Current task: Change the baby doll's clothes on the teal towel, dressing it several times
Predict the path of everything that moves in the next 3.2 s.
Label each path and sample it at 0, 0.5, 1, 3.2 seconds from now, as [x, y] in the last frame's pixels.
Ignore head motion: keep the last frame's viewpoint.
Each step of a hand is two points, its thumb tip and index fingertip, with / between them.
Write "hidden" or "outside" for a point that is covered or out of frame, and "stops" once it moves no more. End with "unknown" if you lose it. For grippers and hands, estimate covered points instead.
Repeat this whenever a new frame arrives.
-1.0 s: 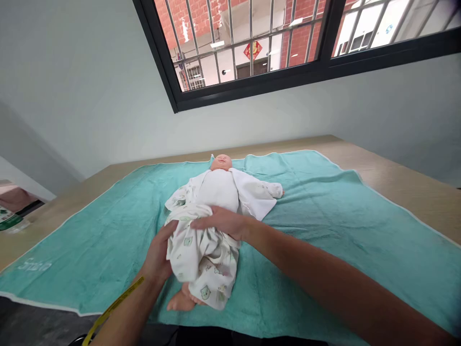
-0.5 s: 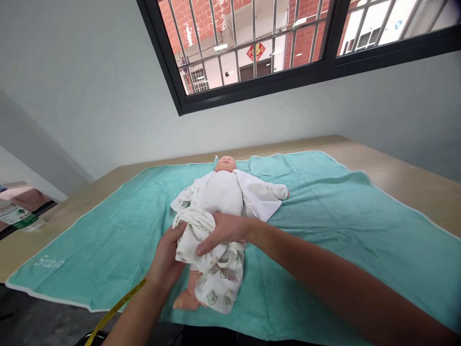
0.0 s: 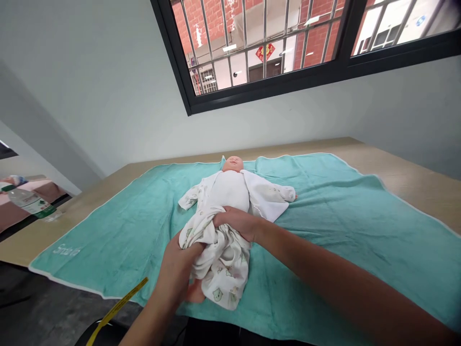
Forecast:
white patterned baby pants: [218, 258] [213, 263] [215, 284] [209, 292]
left hand: [208, 239]/[205, 223] [197, 257]/[197, 257] [190, 287]/[184, 295] [184, 279]/[180, 271]
right hand: [212, 227]/[206, 224] [205, 249]/[197, 242] [196, 278]/[205, 266] [189, 272]/[197, 267]

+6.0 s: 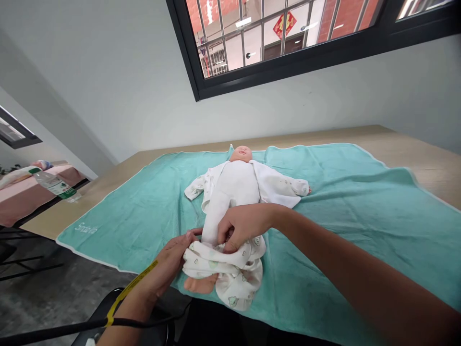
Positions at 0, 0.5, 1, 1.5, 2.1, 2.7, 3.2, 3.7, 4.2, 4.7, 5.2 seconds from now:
white patterned baby pants: [226, 265] [225, 255] [228, 247] [228, 236] [233, 230] [234, 216] [237, 214] [235, 212] [235, 218] [232, 212] [236, 216]
left hand: [200, 234]/[201, 250] [207, 220]/[203, 222] [218, 211]/[220, 191] [218, 194]/[217, 192] [223, 185]/[225, 175] [228, 167]/[225, 170] [228, 169]/[226, 170] [227, 165]/[226, 170] [228, 173]/[225, 178] [225, 168]/[224, 167] [223, 159]/[222, 170]
right hand: [223, 251]/[226, 253] [212, 217]/[215, 218] [229, 218]/[231, 206] [241, 195]/[238, 188] [246, 186]/[242, 170] [248, 169]/[245, 166] [246, 165]/[249, 167] [245, 164]/[249, 170] [262, 189]/[257, 188] [238, 169]/[243, 168] [235, 168]/[241, 173]

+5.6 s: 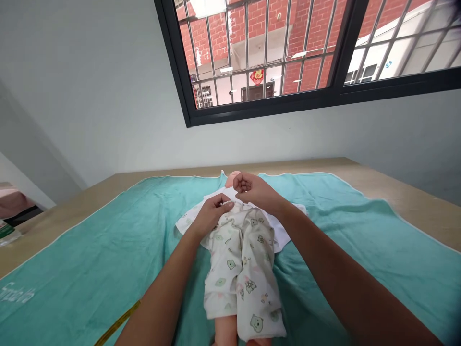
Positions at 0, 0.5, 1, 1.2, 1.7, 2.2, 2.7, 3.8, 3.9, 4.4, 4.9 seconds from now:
white patterned baby pants: [242, 264] [238, 261] [239, 257] [239, 257] [241, 264] [240, 259] [241, 257] [237, 246] [239, 247] [239, 248] [241, 251]
left hand: [233, 204]/[229, 209] [223, 191]/[222, 195] [224, 195]/[222, 197] [224, 196]/[222, 199] [233, 207]/[232, 209] [221, 201]/[215, 204] [223, 205]/[218, 207] [232, 190]/[229, 190] [231, 191]/[229, 191] [231, 194]/[227, 198] [247, 210]/[240, 207]
right hand: [238, 197]/[237, 190] [237, 203]/[236, 208] [246, 204]/[252, 206] [253, 211]/[255, 215] [247, 214]/[243, 215] [230, 204]/[233, 207] [255, 215]/[252, 216] [245, 191]/[245, 202] [247, 189]/[247, 203] [248, 208]/[259, 205] [248, 209]/[249, 203]

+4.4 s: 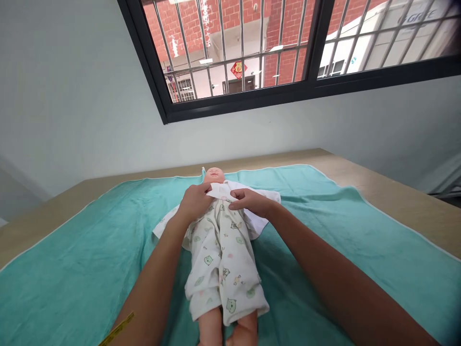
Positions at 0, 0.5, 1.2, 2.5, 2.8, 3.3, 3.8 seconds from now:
white patterned baby pants: [222, 252] [223, 255] [220, 248] [227, 248] [232, 254] [233, 247] [231, 244]
left hand: [211, 195]/[207, 200] [227, 212]/[221, 209] [217, 186]/[207, 192] [216, 184]/[205, 195] [216, 199]/[209, 207] [201, 223]/[200, 218] [201, 205]/[197, 211]
right hand: [229, 209]/[240, 203] [230, 210]/[230, 203] [227, 200]/[247, 194] [240, 203]/[249, 205] [249, 217]/[251, 214] [242, 208]/[244, 207] [239, 198]/[243, 200]

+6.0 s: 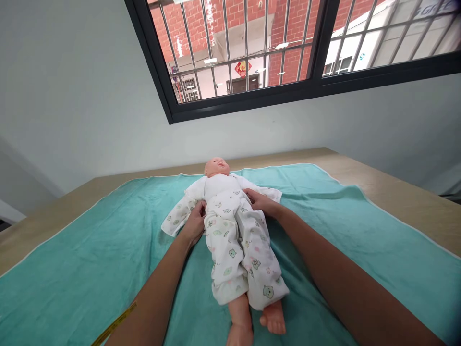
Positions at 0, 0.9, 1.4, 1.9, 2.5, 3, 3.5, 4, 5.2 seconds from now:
white patterned baby pants: [239, 240] [239, 237] [240, 245] [240, 244] [236, 239] [239, 237] [235, 233] [231, 236] [231, 236]
left hand: [216, 214]/[211, 210] [222, 212]/[222, 203] [224, 214]/[222, 208] [208, 219]/[214, 210] [198, 211]/[207, 204] [204, 210]/[208, 208] [206, 207]/[202, 208] [202, 194]/[197, 201] [203, 192]/[201, 193]
right hand: [245, 213]/[237, 196] [242, 206]/[238, 205] [240, 212]/[240, 212] [242, 210]/[240, 208] [244, 206]/[236, 199] [243, 194]/[239, 197] [242, 191]/[243, 194] unknown

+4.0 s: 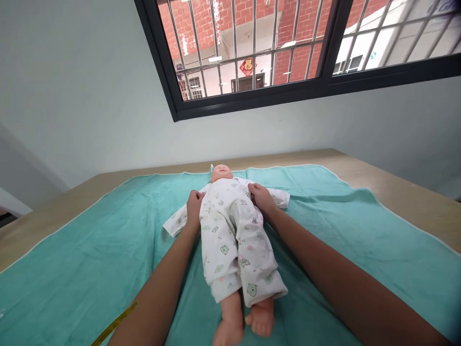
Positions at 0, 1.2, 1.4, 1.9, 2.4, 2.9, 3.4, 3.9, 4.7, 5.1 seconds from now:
white patterned baby pants: [236, 236] [236, 236] [236, 236] [232, 234] [235, 244] [231, 264] [235, 258] [244, 258] stops
left hand: [207, 193]/[201, 200] [207, 191]/[205, 192] [204, 194]/[205, 191] [219, 286]/[220, 282] [223, 302]/[227, 307] outside outside/[278, 309] [296, 340]/[279, 321] outside/[287, 331] [265, 333]/[276, 314]

